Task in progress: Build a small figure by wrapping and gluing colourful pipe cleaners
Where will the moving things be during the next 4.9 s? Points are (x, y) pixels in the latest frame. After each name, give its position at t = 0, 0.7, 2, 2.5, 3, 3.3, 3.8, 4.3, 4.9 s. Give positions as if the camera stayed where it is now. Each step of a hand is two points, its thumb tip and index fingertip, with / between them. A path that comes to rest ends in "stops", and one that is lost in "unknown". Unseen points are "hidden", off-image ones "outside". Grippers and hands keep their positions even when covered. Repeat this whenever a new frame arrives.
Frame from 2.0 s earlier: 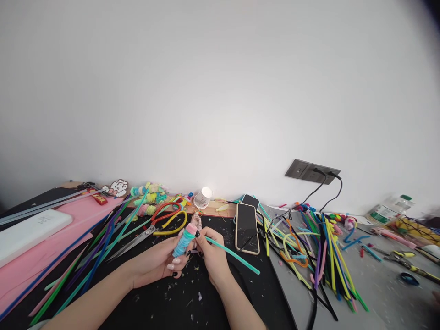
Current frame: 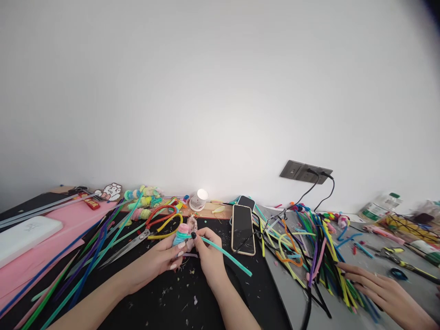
pink and blue pipe cleaner figure: (181, 236) (180, 235) (180, 233) (178, 228) (172, 226) (168, 225) stops
teal pipe cleaner: (220, 249) (219, 250) (220, 250) (218, 263) (163, 221) (132, 197) (136, 217) (143, 200) (139, 201)
left hand: (186, 240)/(188, 247) (179, 231)/(182, 247) (179, 232)/(184, 232) (180, 230)/(181, 234) unknown
right hand: (194, 236)/(193, 242) (195, 233)/(194, 241) (196, 233)/(195, 243) (191, 241)/(192, 254) (196, 244)/(196, 229) (198, 248)/(199, 233) (193, 241)/(191, 242) (190, 243)/(191, 248) (190, 243)/(188, 244)

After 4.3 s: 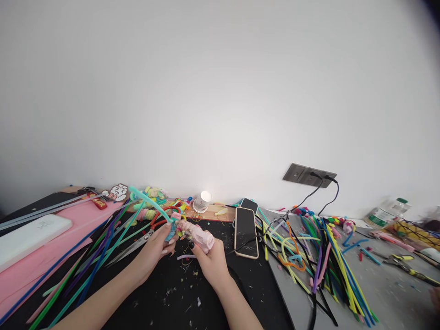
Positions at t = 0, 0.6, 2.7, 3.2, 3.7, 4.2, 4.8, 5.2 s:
pink and blue pipe cleaner figure: (173, 226) (172, 226) hidden (183, 237) stops
teal pipe cleaner: (150, 202) (146, 203) (221, 254) (221, 247) (220, 246) (219, 248) (216, 247) (215, 248)
right hand: (194, 245)/(196, 250) (194, 245)/(192, 246) (205, 240)/(207, 258) (205, 234)/(204, 252) (204, 233)/(204, 251) (203, 234)/(203, 252) stops

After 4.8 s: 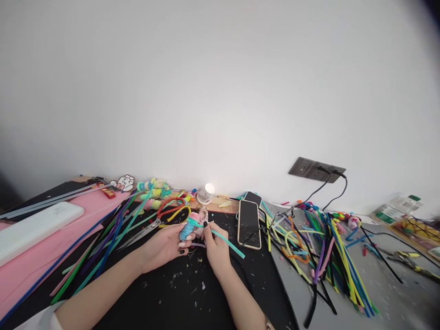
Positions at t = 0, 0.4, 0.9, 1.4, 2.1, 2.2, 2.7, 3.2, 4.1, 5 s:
pink and blue pipe cleaner figure: (190, 226) (189, 228) (189, 228) (190, 225) (190, 226) (190, 226) (190, 226) (189, 225) (182, 217) (186, 219)
teal pipe cleaner: (220, 237) (219, 237) (219, 239) (218, 238) (220, 238) (221, 239) (220, 238) (221, 238) (215, 227) (218, 233)

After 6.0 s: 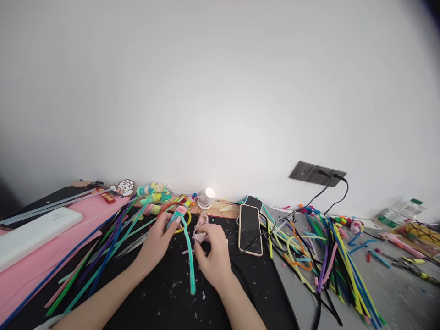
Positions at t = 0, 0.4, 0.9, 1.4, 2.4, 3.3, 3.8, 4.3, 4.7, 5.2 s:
pink and blue pipe cleaner figure: (177, 217) (180, 221) (178, 220) (179, 221) (178, 220) (187, 226) (192, 232) stops
teal pipe cleaner: (190, 254) (131, 234) (130, 230) (136, 230) (129, 214) (219, 262) (228, 243) (227, 242) (226, 243) (225, 238)
pink hot glue gun: (201, 229) (203, 232) (205, 229) (205, 230) (205, 229) (198, 241) stops
left hand: (182, 220)/(179, 224) (183, 220)/(179, 226) (181, 216)/(178, 226) (182, 218)/(177, 227) (179, 217)/(175, 225) (189, 229)/(184, 232) (191, 229)/(194, 235) (191, 230)/(195, 234) (195, 237)/(195, 237) (194, 232)/(198, 239)
right hand: (201, 242)/(198, 234) (211, 245)/(210, 229) (204, 238)/(201, 237) (201, 239)/(197, 238) (203, 238)/(197, 234) (199, 243)/(202, 252) (206, 232)/(208, 247) (206, 230)/(207, 245) (205, 231)/(207, 246) (208, 229)/(209, 244)

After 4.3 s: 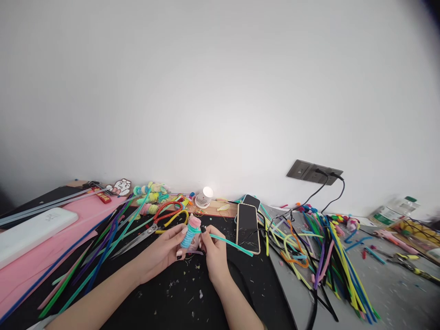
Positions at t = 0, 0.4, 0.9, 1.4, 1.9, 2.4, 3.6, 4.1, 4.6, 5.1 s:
pink and blue pipe cleaner figure: (190, 232) (191, 230) (190, 230) (188, 232) (189, 231) (188, 232) (189, 233) (188, 231) (185, 227) (175, 217)
teal pipe cleaner: (224, 240) (224, 241) (222, 236) (220, 236) (220, 236) (219, 236) (219, 236) (219, 234) (214, 242) (196, 240)
left hand: (188, 229)/(193, 233) (192, 235)/(192, 235) (191, 230)/(196, 238) (187, 227)/(195, 238) (187, 228)/(189, 240) (188, 227)/(187, 241) (193, 235)/(198, 241) (188, 229)/(194, 239) (189, 227)/(191, 232) (183, 223)/(180, 229)
right hand: (203, 229)/(204, 243) (202, 229)/(204, 244) (205, 227)/(206, 242) (204, 228)/(204, 243) (204, 228)/(204, 242) (203, 229)/(203, 243) (204, 228)/(203, 241) (204, 228)/(203, 241) (200, 234)/(197, 247) (203, 243)/(198, 229)

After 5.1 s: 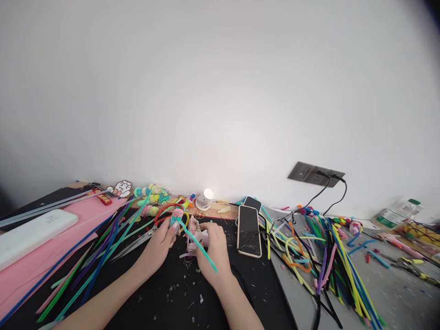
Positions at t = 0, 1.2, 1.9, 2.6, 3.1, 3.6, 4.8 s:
pink and blue pipe cleaner figure: (175, 219) (175, 221) (177, 221) (177, 221) (175, 221) (189, 229) (192, 235)
teal pipe cleaner: (197, 243) (148, 225) (155, 228) (148, 221) (163, 232) (217, 243) (218, 239)
left hand: (184, 225)/(180, 232) (178, 218)/(172, 228) (178, 218)/(176, 228) (178, 218)/(174, 228) (179, 218)/(175, 226) (190, 232)/(186, 237) (193, 239)/(196, 237)
right hand: (204, 246)/(198, 231) (201, 239)/(198, 237) (199, 241)/(199, 243) (200, 239)/(200, 242) (207, 241)/(208, 227) (207, 236)/(207, 251) (205, 232)/(203, 248)

